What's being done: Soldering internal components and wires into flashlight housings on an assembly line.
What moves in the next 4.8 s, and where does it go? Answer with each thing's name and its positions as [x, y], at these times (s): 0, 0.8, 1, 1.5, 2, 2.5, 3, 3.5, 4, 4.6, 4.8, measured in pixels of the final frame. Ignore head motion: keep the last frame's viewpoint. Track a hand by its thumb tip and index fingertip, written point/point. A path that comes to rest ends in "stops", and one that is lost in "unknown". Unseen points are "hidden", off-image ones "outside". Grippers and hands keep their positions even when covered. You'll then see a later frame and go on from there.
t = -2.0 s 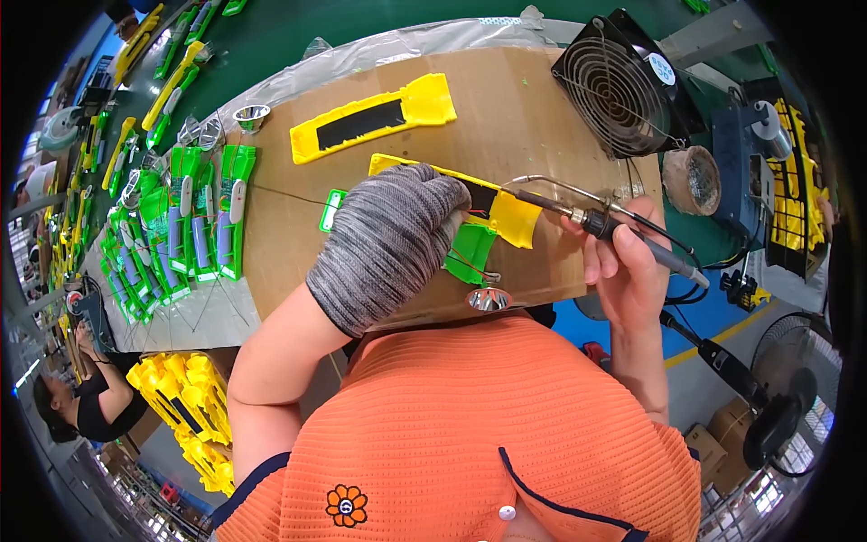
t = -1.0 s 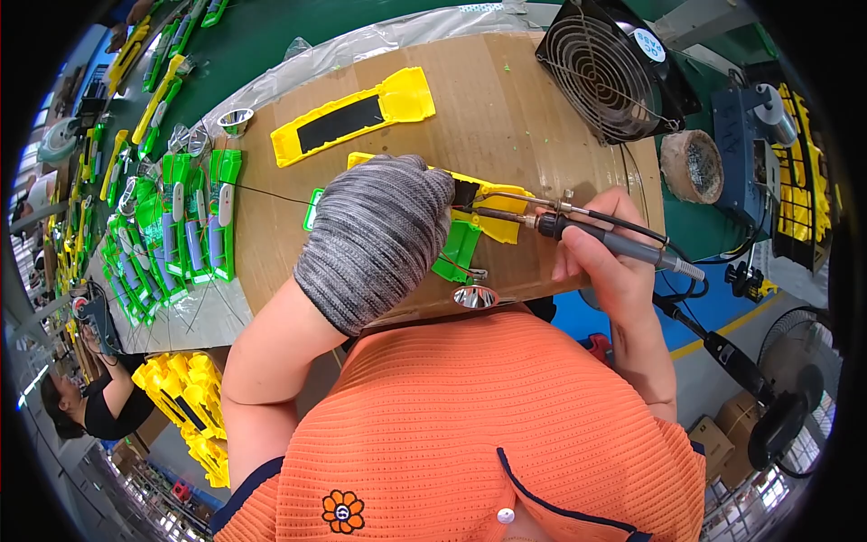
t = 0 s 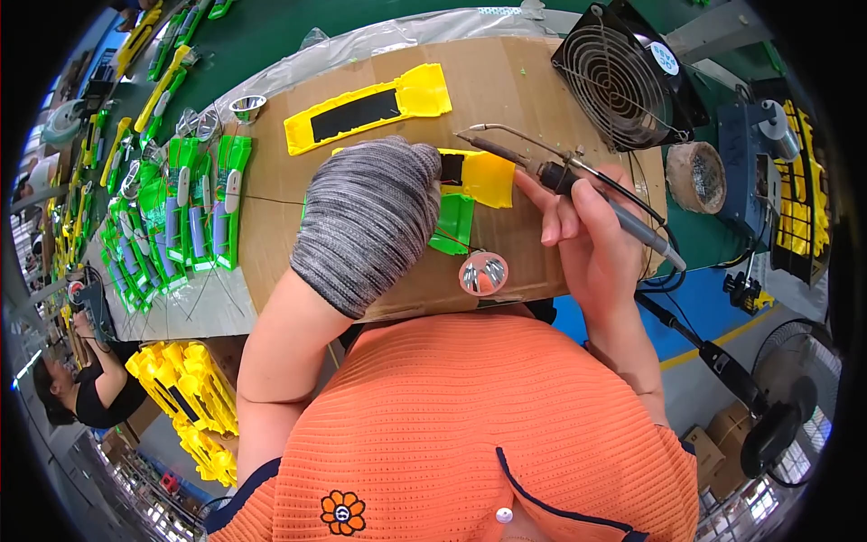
soldering iron with solder feed tube: [566, 182] [572, 251] [551, 261] [524, 269] [518, 269] [592, 222] [607, 219] [611, 211] [610, 218] [619, 221] [591, 261]
yellow flashlight housing half: [431, 167] [419, 167] [419, 167] [419, 167] [419, 167] [419, 167] [408, 196] [252, 7] [210, 45] stops
green flashlight housing half with battery and reflector: [440, 222] [388, 221] [391, 224] [403, 225] [405, 223] [403, 227] [403, 239] [254, 16] [217, 57] stops
green flashlight housing half with battery and reflector: hidden hidden hidden hidden hidden hidden hidden [164, 30] [176, 40] [360, 207] [369, 219]
left hand: [436, 181]/[427, 173] [342, 221]/[343, 196] [374, 248]/[382, 232] [386, 236]/[396, 224] [387, 238]/[394, 226] [392, 233]/[397, 212] [364, 246]/[395, 182] [251, 50]/[250, 9] [202, 31]/[196, 20] [325, 219]/[353, 169] [347, 234]/[375, 188]
right hand: [584, 188]/[588, 186] [584, 256]/[593, 244] [566, 264]/[577, 251] [528, 275]/[547, 262] [523, 275]/[541, 266] [605, 224]/[607, 223] [622, 223]/[622, 220] [627, 216]/[623, 223] [626, 221]/[621, 228] [638, 230]/[634, 225] [608, 270]/[611, 253]

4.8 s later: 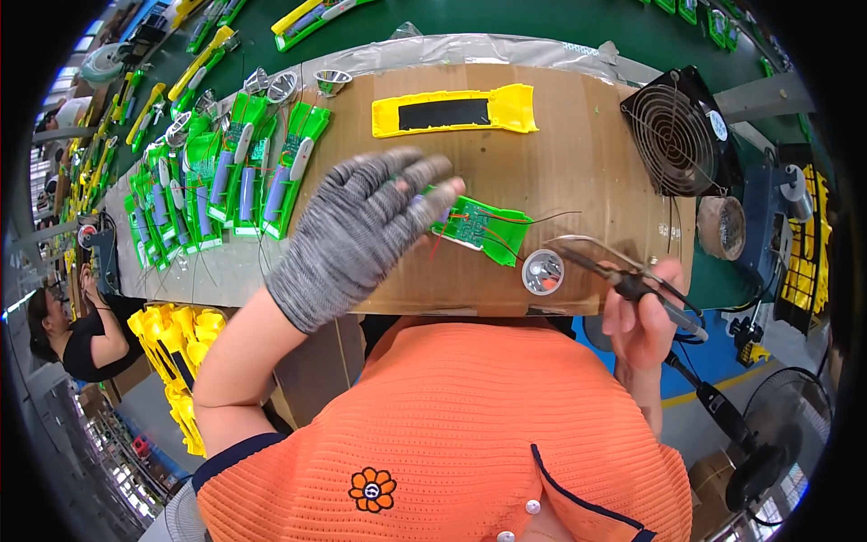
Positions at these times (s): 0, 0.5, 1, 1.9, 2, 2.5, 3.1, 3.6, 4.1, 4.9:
soldering iron with solder feed tube: [634, 287] [588, 257] [585, 249] [565, 254] [563, 254] [576, 255] [626, 245] [654, 252] [649, 218] [602, 224]
yellow flashlight housing half: [454, 112] [454, 112] [454, 112] [454, 112] [454, 112] [454, 112] [454, 112] [508, 161] [502, 158] [535, 195]
left hand: [414, 228]/[455, 189] [459, 234]/[460, 222] [459, 228]/[458, 215] [444, 228]/[457, 215] [446, 228]/[457, 215] [445, 227]/[456, 216] [442, 233]/[455, 218] [470, 171]/[484, 153] [534, 249]/[556, 228] [476, 181]/[483, 177]
right hand: [649, 296]/[650, 283] [603, 257]/[611, 251] [601, 253]/[609, 244] [573, 257]/[587, 251] [573, 257]/[585, 251] [581, 258]/[591, 249] [644, 246]/[644, 246] [673, 255]/[667, 256] [667, 224]/[664, 222] [614, 225]/[621, 220]

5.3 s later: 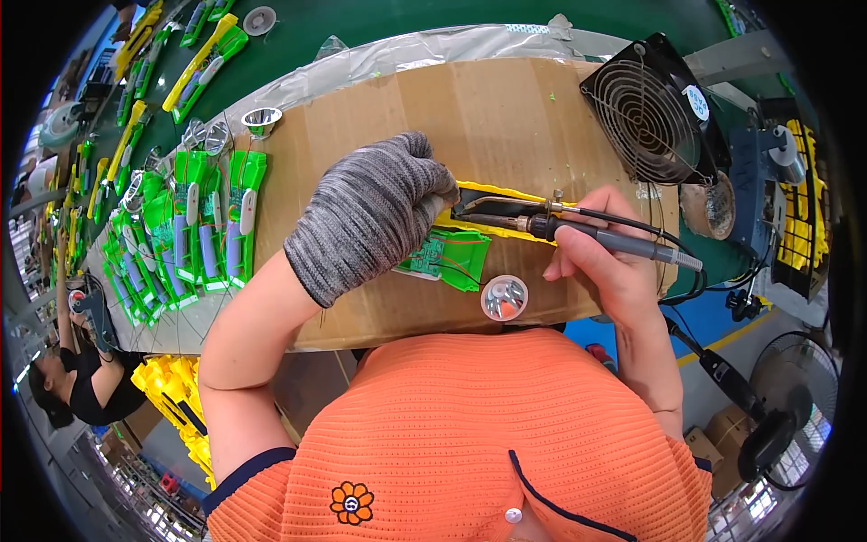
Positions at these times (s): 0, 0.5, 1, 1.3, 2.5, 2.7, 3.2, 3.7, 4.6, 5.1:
soldering iron with solder feed tube: [555, 229] [557, 227] [559, 225] [592, 227] [631, 248] [619, 258] [606, 258] [626, 253] [599, 228] [596, 258]
yellow flashlight housing half: [490, 211] [490, 211] [491, 211] [498, 213] [501, 203] [502, 208] [504, 210] [504, 210] [453, 189] [445, 186]
left hand: [434, 201]/[441, 191] [434, 202]/[441, 192] [433, 202]/[442, 190] [432, 201]/[441, 191] [494, 228]/[492, 218] [496, 230]/[489, 219] [494, 226]/[486, 216] [505, 224]/[493, 213] [435, 196]/[438, 183] [341, 272]/[350, 258]

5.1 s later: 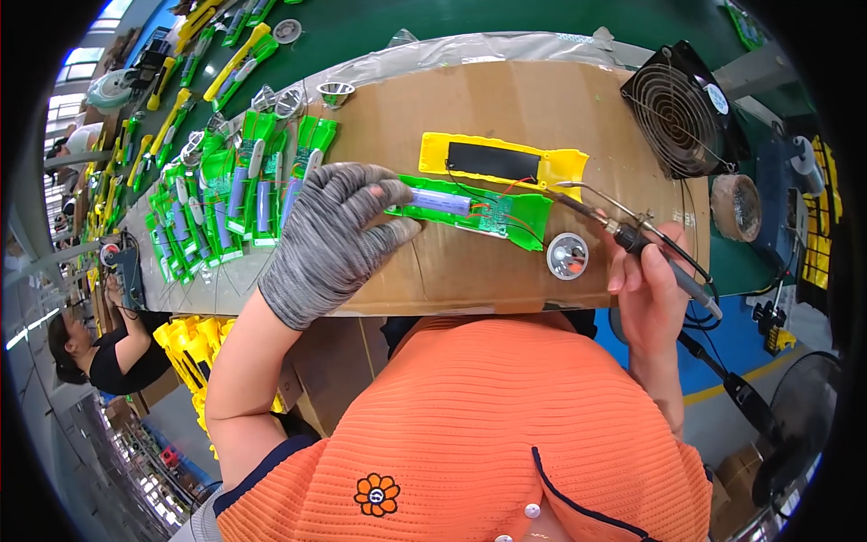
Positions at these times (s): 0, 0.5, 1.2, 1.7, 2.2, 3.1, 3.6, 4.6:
soldering iron with solder feed tube: [634, 241] [608, 258] [587, 261] [585, 262] [656, 222] [666, 219] [667, 174] [670, 177]
yellow flashlight housing half: [501, 163] [501, 163] [501, 163] [501, 163] [507, 163] [328, 16] [293, 26] [293, 26]
green flashlight housing half with battery and reflector: [465, 209] [486, 214] [490, 214] [492, 215] [479, 208] [332, 31] [287, 47] [287, 47]
left hand: [398, 232]/[410, 217] [475, 225]/[478, 211] [470, 227]/[475, 211] [472, 227]/[477, 211] [470, 163]/[468, 145] [319, 53]/[320, 13] [196, 377]/[161, 354] [216, 359]/[183, 360]
right hand: [647, 248]/[650, 243] [617, 261]/[627, 254] [592, 267]/[607, 259] [589, 270]/[608, 259] [665, 230]/[670, 231] [673, 225]/[676, 228] [679, 182]/[677, 203] [683, 188]/[682, 198]

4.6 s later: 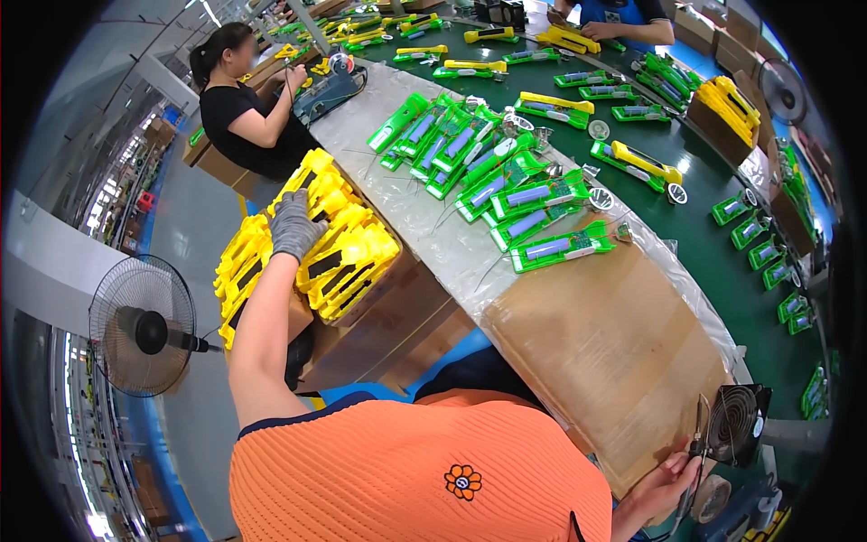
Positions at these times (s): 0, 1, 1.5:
soldering iron with solder feed tube: [698, 450] [688, 483] [685, 483]
bunch of yellow flashlight housing halves: [306, 190] [675, 325] [675, 315]
left hand: [322, 223]/[301, 188] [640, 353]/[681, 313] [588, 399]/[612, 390]
right hand: [698, 461]/[692, 466] [687, 490]/[685, 495] [685, 490]/[683, 493]

